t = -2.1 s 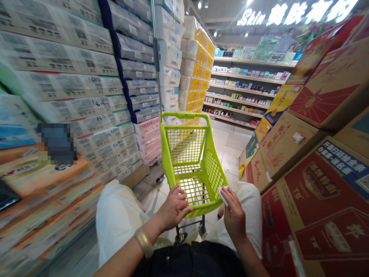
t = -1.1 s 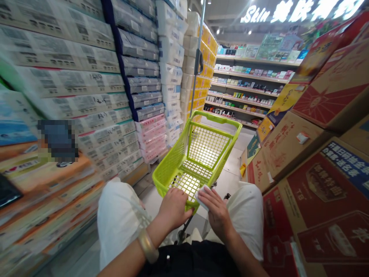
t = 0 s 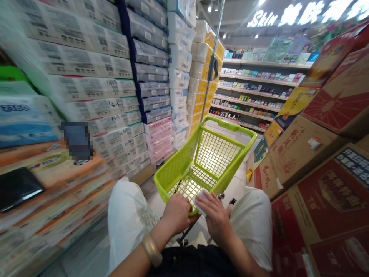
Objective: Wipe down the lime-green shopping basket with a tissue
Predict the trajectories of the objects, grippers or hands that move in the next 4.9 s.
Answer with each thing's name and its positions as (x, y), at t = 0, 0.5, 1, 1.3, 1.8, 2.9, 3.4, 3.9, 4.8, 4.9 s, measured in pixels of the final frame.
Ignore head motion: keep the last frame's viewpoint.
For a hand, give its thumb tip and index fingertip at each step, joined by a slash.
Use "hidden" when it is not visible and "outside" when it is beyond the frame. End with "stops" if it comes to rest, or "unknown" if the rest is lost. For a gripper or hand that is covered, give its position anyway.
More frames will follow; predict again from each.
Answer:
white tissue: (201, 200) (196, 208) (203, 196) (195, 206) (201, 198) (206, 193) (197, 205) (195, 206) (199, 202) (208, 189)
right hand: (209, 207)/(197, 199) (206, 212)/(192, 205) (210, 205)/(197, 197) (206, 210)/(193, 203) (209, 204)/(196, 198) (211, 202)/(199, 196) (207, 211)/(194, 205) (205, 210)/(192, 205) (207, 207)/(195, 201) (212, 199)/(201, 193)

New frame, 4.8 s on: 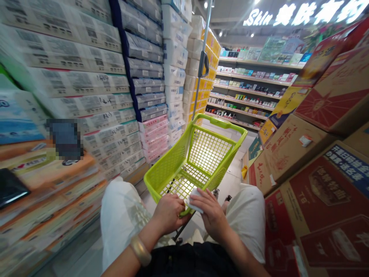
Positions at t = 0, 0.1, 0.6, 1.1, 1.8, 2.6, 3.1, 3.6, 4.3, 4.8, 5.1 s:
white tissue: (194, 201) (203, 187) (207, 186) (203, 191) (203, 187) (200, 186) (204, 180) (191, 187) (198, 184) (208, 184) (199, 190)
left hand: (190, 216)/(181, 217) (190, 216)/(181, 218) (190, 215)/(180, 218) (190, 216)/(181, 218) (190, 216)/(181, 218) (184, 213)/(174, 216) (177, 208)/(173, 199) (190, 193)/(187, 193) (184, 199)/(181, 200) (185, 203)/(183, 204) (186, 203)/(183, 203)
right hand: (202, 206)/(191, 200) (208, 198)/(197, 192) (209, 195)/(200, 189) (205, 199)/(195, 194) (206, 197)/(197, 192) (204, 195)/(194, 190) (204, 190)/(194, 182) (200, 193)/(189, 185) (203, 193)/(193, 183) (209, 195)/(198, 183) (206, 198)/(194, 188)

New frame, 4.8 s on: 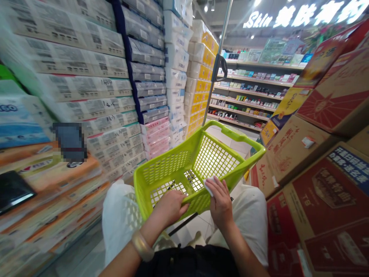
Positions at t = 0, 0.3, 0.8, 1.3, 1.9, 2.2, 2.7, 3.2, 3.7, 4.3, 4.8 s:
white tissue: (210, 185) (201, 192) (213, 185) (210, 187) (198, 194) (197, 196) (203, 191) (214, 185) (212, 185) (203, 191) (213, 185)
left hand: (188, 205)/(186, 206) (188, 205)/(186, 205) (189, 205)/(187, 207) (189, 206)/(187, 207) (191, 206)/(188, 206) (192, 198)/(189, 207) stops
right hand: (211, 197)/(200, 185) (208, 200)/(196, 190) (214, 197)/(204, 186) (212, 199)/(201, 188) (207, 202)/(195, 192) (208, 202)/(196, 191) (210, 200)/(199, 189) (215, 196)/(205, 184) (214, 198)/(203, 186) (210, 200)/(198, 189) (215, 196)/(204, 186)

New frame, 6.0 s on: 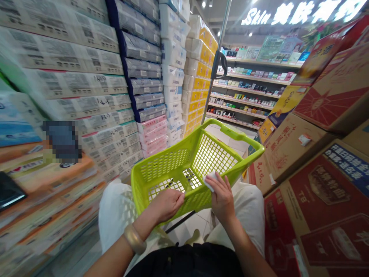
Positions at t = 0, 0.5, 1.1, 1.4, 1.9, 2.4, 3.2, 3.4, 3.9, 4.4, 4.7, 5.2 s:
white tissue: (210, 181) (214, 175) (241, 173) (214, 179) (220, 180) (223, 179) (223, 178) (232, 176) (243, 172) (243, 173) (234, 175) (245, 171)
left hand: (184, 194)/(179, 207) (184, 184)/(187, 177) (193, 180)/(196, 176) (195, 184)/(199, 179) (194, 185)/(198, 181) stops
right hand: (216, 191)/(204, 181) (219, 186)/(208, 175) (239, 182)/(231, 171) (221, 188)/(210, 178) (226, 190)/(215, 178) (228, 188)/(217, 178) (228, 188)/(219, 176) (233, 186)/(224, 174) (242, 183)/(233, 171) (239, 183)/(231, 172) (237, 184)/(227, 173) (242, 181)/(234, 170)

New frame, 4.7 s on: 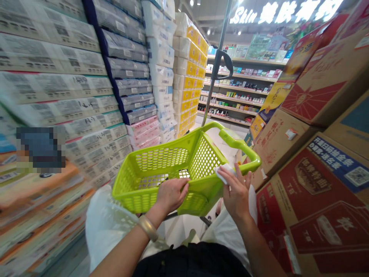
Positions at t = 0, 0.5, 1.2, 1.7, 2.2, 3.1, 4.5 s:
lime-green shopping basket cart: (183, 170) (183, 170) (183, 169) (181, 168) (184, 168) (184, 160) (176, 161)
white tissue: (225, 173) (234, 169) (224, 172) (240, 163) (250, 167) (227, 180) (216, 179)
left hand: (186, 184)/(189, 182) (186, 185)/(189, 182) (187, 184)/(189, 182) (184, 178)/(184, 180) (181, 174)/(177, 183) (205, 170)/(211, 167) (197, 171)/(198, 181)
right hand: (228, 182)/(217, 172) (233, 178)/(224, 168) (228, 178)/(218, 170) (236, 172)/(228, 165) (250, 171)/(242, 165) (230, 183)/(222, 177) (215, 186)/(207, 179)

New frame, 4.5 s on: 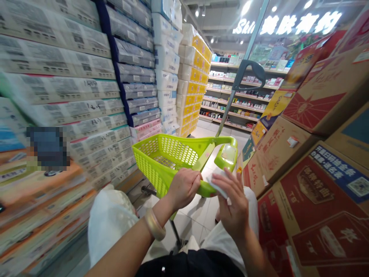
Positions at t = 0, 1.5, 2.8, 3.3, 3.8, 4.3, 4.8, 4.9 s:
white tissue: (219, 183) (217, 184) (228, 169) (200, 168) (197, 162) (189, 158) (196, 155) (188, 160)
left hand: (200, 175)/(200, 185) (195, 178)/(195, 189) (171, 179)/(170, 201) (203, 190)/(187, 186) (193, 193)/(185, 189) (187, 190)/(177, 184) (184, 188)/(175, 182) (183, 187)/(174, 182)
right hand: (218, 190)/(210, 183) (216, 191)/(209, 186) (226, 178)/(219, 173) (208, 173)/(198, 168) (203, 164)/(194, 162) (192, 157)/(186, 159) (193, 157)/(186, 160) (190, 159)/(183, 164)

